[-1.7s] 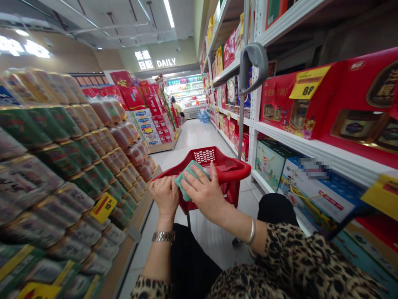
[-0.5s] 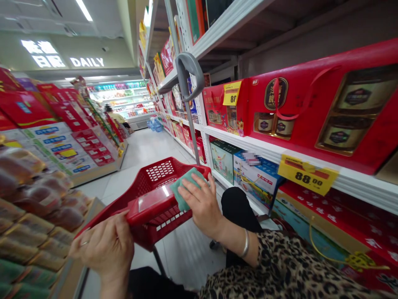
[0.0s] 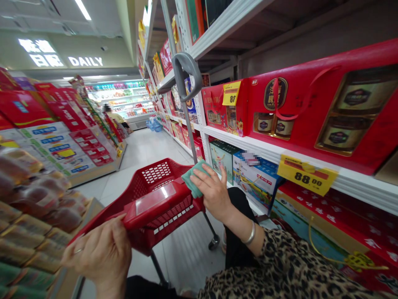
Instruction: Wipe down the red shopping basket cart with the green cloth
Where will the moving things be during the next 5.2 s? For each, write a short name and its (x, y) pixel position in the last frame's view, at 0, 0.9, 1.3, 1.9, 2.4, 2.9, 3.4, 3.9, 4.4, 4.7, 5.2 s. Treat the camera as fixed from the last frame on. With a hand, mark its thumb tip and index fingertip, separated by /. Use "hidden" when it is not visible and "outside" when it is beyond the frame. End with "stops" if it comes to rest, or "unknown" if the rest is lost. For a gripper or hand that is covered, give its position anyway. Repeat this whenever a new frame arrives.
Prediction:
red shopping basket cart: (155, 203) (157, 190) (158, 187) (159, 202) (159, 202) (151, 206) (149, 205) (155, 206) (157, 204) (157, 204) (152, 206)
green cloth: (195, 178) (149, 211) (152, 212) (198, 175) (196, 179) (168, 205) (167, 207) (191, 186) (206, 176) (203, 177) (183, 195)
left hand: (115, 227)/(120, 221) (125, 227)/(128, 221) (125, 229)/(129, 216) (125, 227)/(128, 214) (121, 226)/(127, 217) (125, 226)/(135, 218) (123, 227)/(132, 219) (119, 228)/(129, 219) (118, 229)/(128, 219) stops
right hand: (201, 185)/(187, 180) (144, 229)/(135, 222) (148, 229)/(139, 223) (204, 182)/(190, 175) (201, 188)/(187, 179) (169, 218)/(153, 216) (170, 218)/(153, 218) (199, 194)/(183, 188) (213, 181)/(202, 170) (210, 183)/(198, 171) (190, 206)/(171, 198)

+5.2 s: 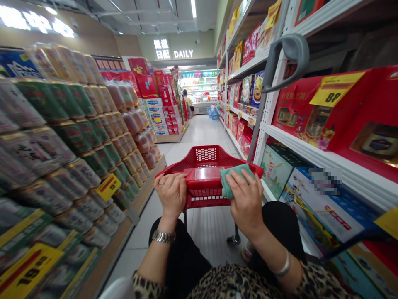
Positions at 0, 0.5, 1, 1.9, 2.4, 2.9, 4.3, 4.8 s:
red shopping basket cart: (206, 174) (207, 165) (205, 174) (208, 176) (192, 177) (188, 179) (216, 172) (211, 170)
green cloth: (234, 179) (199, 182) (224, 181) (251, 173) (223, 188) (236, 184) (220, 169) (217, 162)
left hand: (182, 178)/(188, 175) (181, 179)/(189, 174) (183, 179)/(188, 175) (179, 178)/(184, 176) (150, 175)/(157, 176) (147, 171)/(139, 174) (190, 147)/(191, 157) (195, 148)/(187, 155)
right hand: (238, 191)/(224, 176) (194, 194)/(186, 188) (229, 191)/(214, 181) (259, 182)/(246, 170) (232, 198)/(215, 186) (246, 191)/(231, 179) (225, 171)/(218, 167) (222, 165)/(216, 163)

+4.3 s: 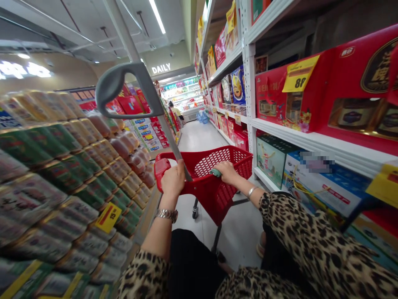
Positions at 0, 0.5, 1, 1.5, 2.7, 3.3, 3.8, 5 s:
red shopping basket cart: (210, 179) (207, 176) (207, 176) (195, 181) (196, 187) (200, 187) (204, 184) (204, 189)
green cloth: (216, 173) (212, 167) (189, 179) (190, 185) (240, 178) (214, 186) (163, 193) (253, 176)
left hand: (179, 160)/(183, 169) (186, 159)/(180, 167) (166, 167)/(159, 176) (148, 178)/(144, 186) (124, 167)/(142, 173) (130, 172)/(147, 169) (132, 173)/(148, 169) (122, 184)/(156, 169)
right hand: (221, 174)/(213, 172) (217, 168)/(211, 168) (193, 178)/(186, 178) (190, 188)/(183, 184) (247, 180)/(238, 175) (221, 186)/(211, 183) (171, 192)/(162, 188) (255, 178)/(249, 172)

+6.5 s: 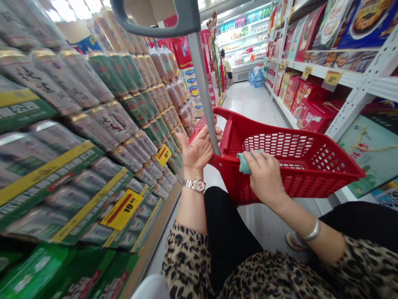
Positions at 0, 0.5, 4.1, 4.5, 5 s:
red shopping basket cart: (277, 158) (280, 160) (251, 145) (259, 154) (272, 169)
green cloth: (246, 162) (234, 159) (275, 184) (265, 201) (298, 187)
left hand: (178, 127)/(212, 120) (176, 125)/(210, 122) (234, 170)/(232, 160) (224, 168)/(223, 164) (232, 188)/(218, 176)
right hand: (252, 168)/(242, 152) (240, 164)/(229, 153) (278, 189)/(267, 182) (264, 207)/(257, 201) (311, 189)/(289, 177)

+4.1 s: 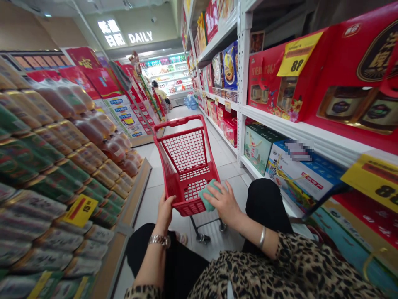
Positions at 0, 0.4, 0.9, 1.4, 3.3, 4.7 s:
red shopping basket cart: (187, 166) (194, 173) (207, 182) (212, 173) hidden hidden
green cloth: (208, 194) (201, 214) (220, 191) (195, 223) (243, 144) (230, 148)
left hand: (175, 196)/(174, 185) (164, 199)/(164, 194) (177, 215)/(162, 209) (168, 202)/(164, 194) unknown
right hand: (212, 198)/(202, 196) (201, 221)/(195, 219) (227, 189)/(214, 185) (195, 234)/(186, 232) (247, 150)/(237, 144) (235, 152)/(223, 151)

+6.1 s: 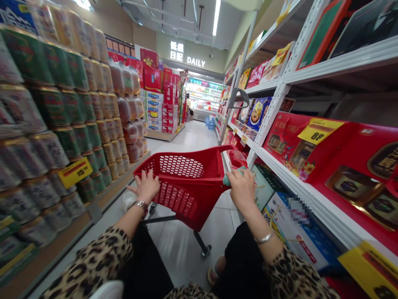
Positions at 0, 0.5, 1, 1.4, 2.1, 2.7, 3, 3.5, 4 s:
red shopping basket cart: (190, 183) (186, 183) (183, 184) (188, 186) (201, 187) (205, 187) (206, 191) stops
green cloth: (229, 178) (198, 203) (230, 189) (241, 183) (250, 174) (206, 197) (217, 196) (242, 187) (199, 207)
right hand: (235, 180)/(225, 175) (194, 212)/(188, 204) (241, 196)/(225, 183) (249, 186)/(238, 178) (251, 182)/(243, 171) (206, 204)/(198, 195) (218, 202)/(209, 195) (245, 196)/(235, 185) (197, 216)/(189, 207)

